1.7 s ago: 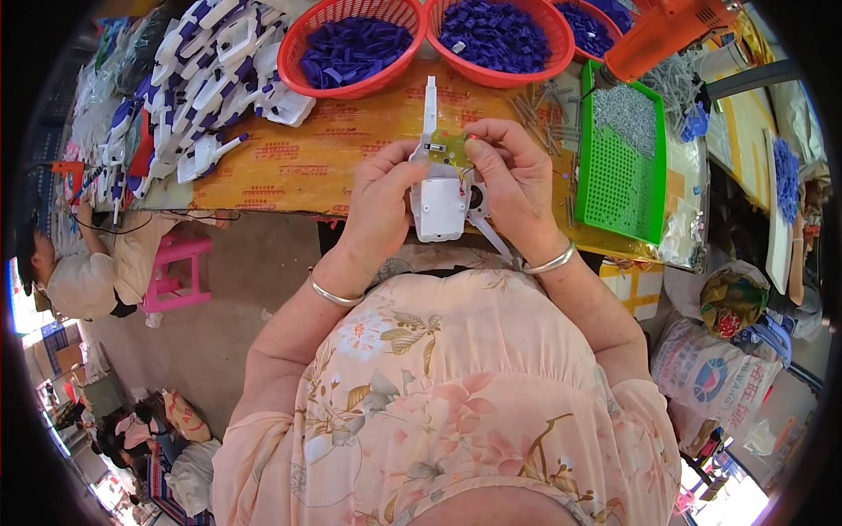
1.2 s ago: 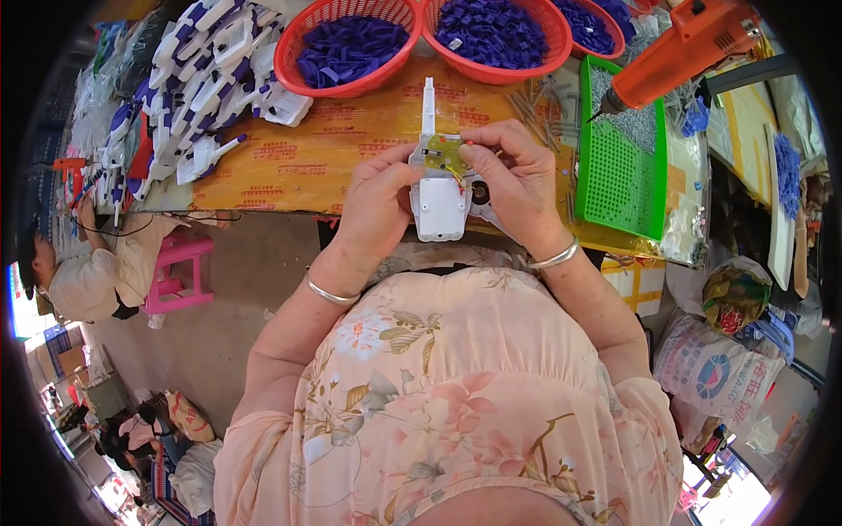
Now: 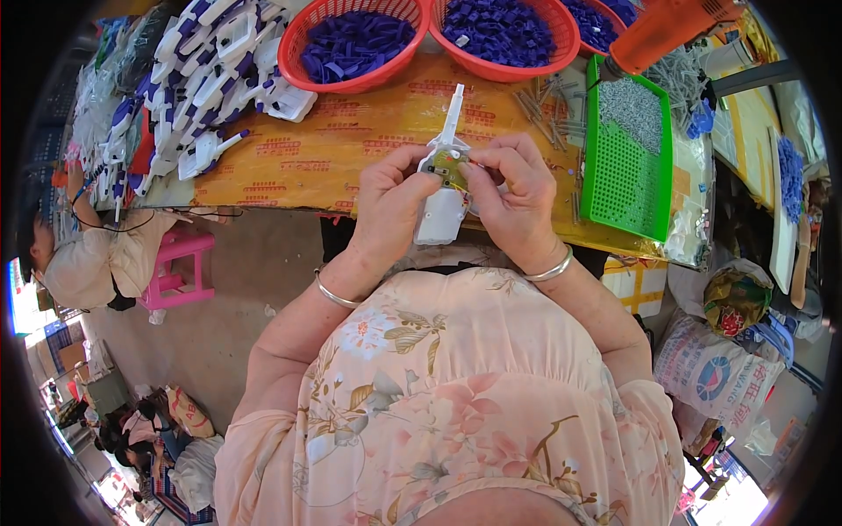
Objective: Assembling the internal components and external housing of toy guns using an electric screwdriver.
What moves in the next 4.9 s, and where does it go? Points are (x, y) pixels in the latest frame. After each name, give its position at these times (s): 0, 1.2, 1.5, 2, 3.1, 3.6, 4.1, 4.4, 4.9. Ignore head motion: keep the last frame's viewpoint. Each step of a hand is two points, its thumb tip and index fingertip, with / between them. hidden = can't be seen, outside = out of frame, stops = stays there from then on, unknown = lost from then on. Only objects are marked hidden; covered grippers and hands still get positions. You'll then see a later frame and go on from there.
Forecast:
white toy gun housing with circuit board: (443, 188) (446, 187) (446, 189) (449, 190) (461, 184) (478, 190) stops
orange electric screwdriver: (667, 26) (667, 26) (667, 26) (667, 26) (748, 127) (736, 155) (715, 201) (714, 204) (729, 214)
left hand: (436, 180)/(448, 156) (419, 175)/(445, 146) (417, 174)/(448, 148) (449, 170)/(464, 157) (464, 167)/(477, 153) (478, 171)/(491, 160) (470, 172)/(484, 159) (472, 175)/(484, 160) (479, 171)/(491, 159)
right hand: (470, 170)/(476, 160) (464, 160)/(469, 148) (466, 160)/(468, 148) (701, 129)/(757, 139) (797, 207)/(706, 85) (704, 139)/(705, 133) (675, 183)/(681, 179) (673, 186)/(679, 182) (678, 188)/(696, 183)

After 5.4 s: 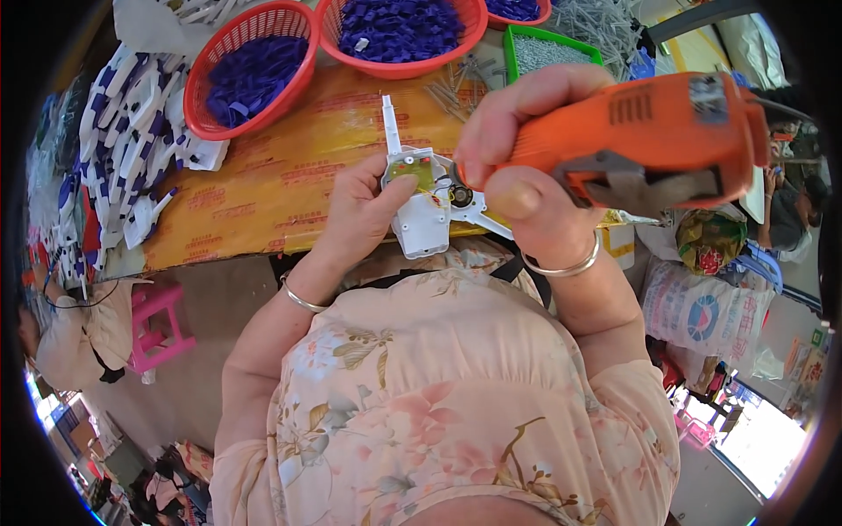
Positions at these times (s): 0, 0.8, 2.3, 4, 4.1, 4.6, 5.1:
white toy gun housing with circuit board: (416, 199) (415, 200) (405, 205) (408, 212) stops
orange electric screwdriver: (625, 142) (592, 127) (563, 35) stops
left hand: (413, 180)/(425, 161) (412, 180)/(425, 161) (407, 185)/(408, 168) (394, 184)/(401, 166) stops
right hand: (474, 205)/(521, 109) (439, 159)/(487, 117) (432, 184)/(427, 162) unknown

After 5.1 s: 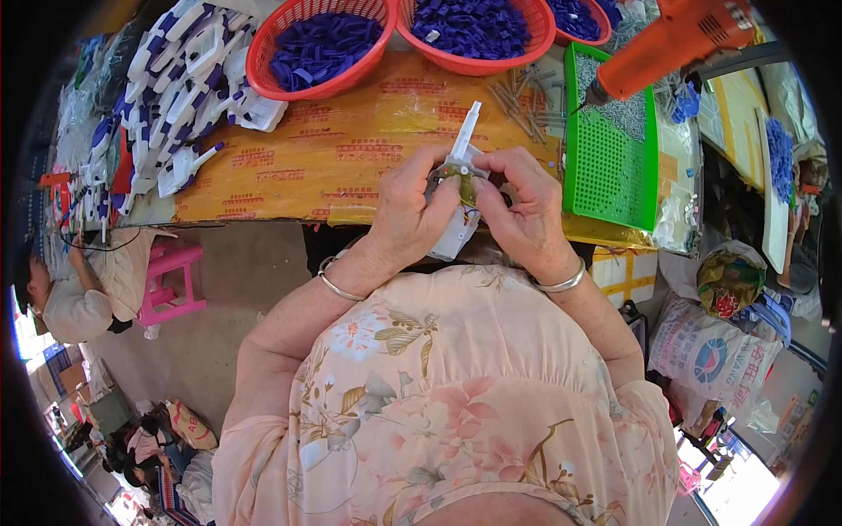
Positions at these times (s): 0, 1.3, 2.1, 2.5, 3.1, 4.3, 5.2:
white toy gun housing with circuit board: (457, 203) (444, 210) (436, 212) (435, 214) (434, 209) (440, 206) (453, 213)
thin metal spring: hidden hidden hidden hidden hidden (481, 95) (452, 134)
left hand: (450, 177)/(459, 157) (443, 175)/(461, 163) (430, 176)/(438, 178) (435, 176)/(446, 182) (428, 167)/(438, 173) (433, 151)/(443, 160) (444, 150)/(460, 160)
right hand: (481, 183)/(480, 165) (473, 191)/(470, 173) (464, 194)/(461, 176) (462, 196)/(460, 179) (459, 189)/(453, 175) (490, 104)/(492, 103) (452, 136)/(453, 136)

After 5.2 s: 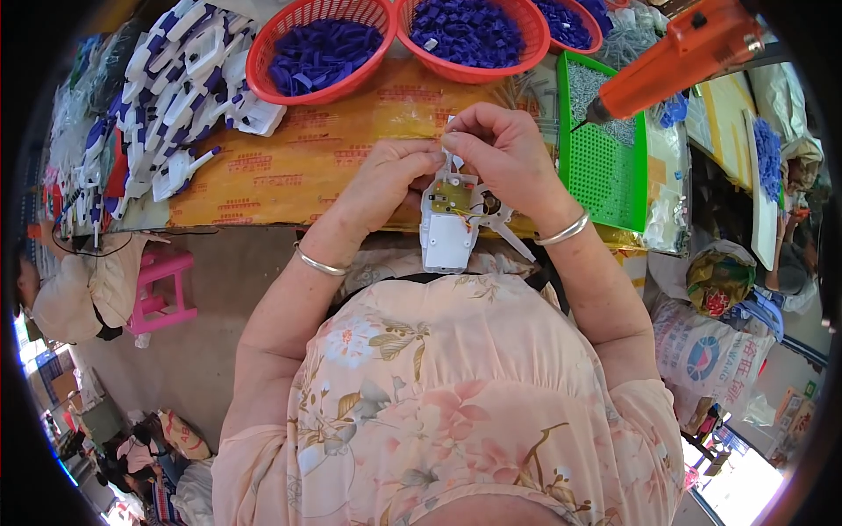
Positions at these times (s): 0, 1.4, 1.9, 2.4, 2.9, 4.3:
orange electric screwdriver: (671, 62) (671, 62) (671, 62) (671, 62) (671, 62) (698, 145)
left hand: (440, 156)/(455, 165) (439, 156)/(448, 168) (435, 159)/(447, 168) (436, 156)/(448, 166) (438, 157)/(450, 164) (425, 158)/(430, 173)
right hand: (448, 142)/(450, 142) (441, 136)/(439, 130) (451, 131)/(451, 116) (440, 135)/(441, 129) (440, 134)/(440, 132) (691, 181)/(668, 124)

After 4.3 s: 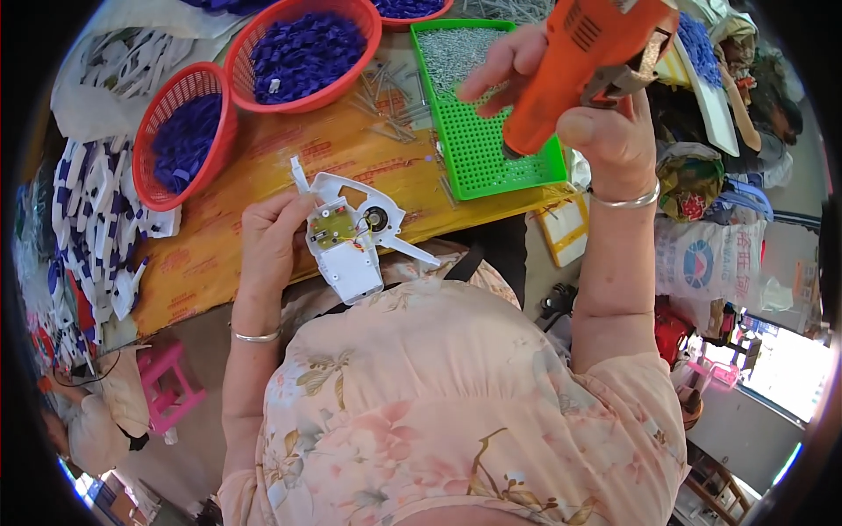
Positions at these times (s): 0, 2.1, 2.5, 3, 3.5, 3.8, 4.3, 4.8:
orange electric screwdriver: (585, 63) (630, 100) (454, 70) (401, 69) (399, 74) (396, 83) (386, 83) outside
left hand: (309, 198)/(322, 208) (307, 199)/(322, 210) (314, 194)/(330, 204) (320, 194)/(334, 206) (324, 193)/(338, 209) (325, 190)/(337, 204) (322, 197)/(338, 208) (339, 270)/(334, 204)
right hand: (570, 119)/(523, 57) (584, 97)/(570, 82) (290, 215)/(329, 108) (250, 205)/(290, 148) (263, 201)/(285, 163) (270, 197)/(279, 173) (264, 218)/(296, 153) (435, 133)/(455, 94)

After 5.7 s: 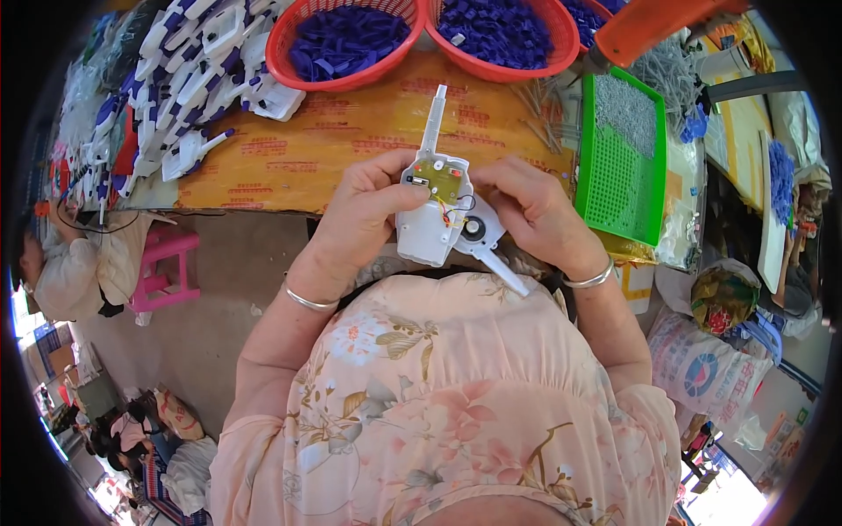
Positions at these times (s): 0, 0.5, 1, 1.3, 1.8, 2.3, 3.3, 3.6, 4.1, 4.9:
white toy gun housing with circuit board: (432, 201) (414, 178) (415, 159) (415, 155) (417, 162) (418, 162) (417, 172) stops
white housing half with speaker: (475, 227) (479, 223) (453, 208) (448, 209) (465, 202) stops
left hand: (426, 196)/(445, 165) (405, 167)/(424, 137) (407, 147)/(419, 124) (406, 145)/(420, 122) (418, 155)/(425, 129) (423, 160)/(426, 129) (426, 169)/(435, 143) stops
right hand: (498, 202)/(479, 177) (498, 233)/(480, 214) (486, 222)/(473, 201) (474, 231)/(467, 205) (465, 113)/(463, 104) (450, 159)/(451, 155) (517, 54)/(507, 38) (491, 38)/(480, 27) (465, 29)/(451, 14) (472, 52)/(457, 44)

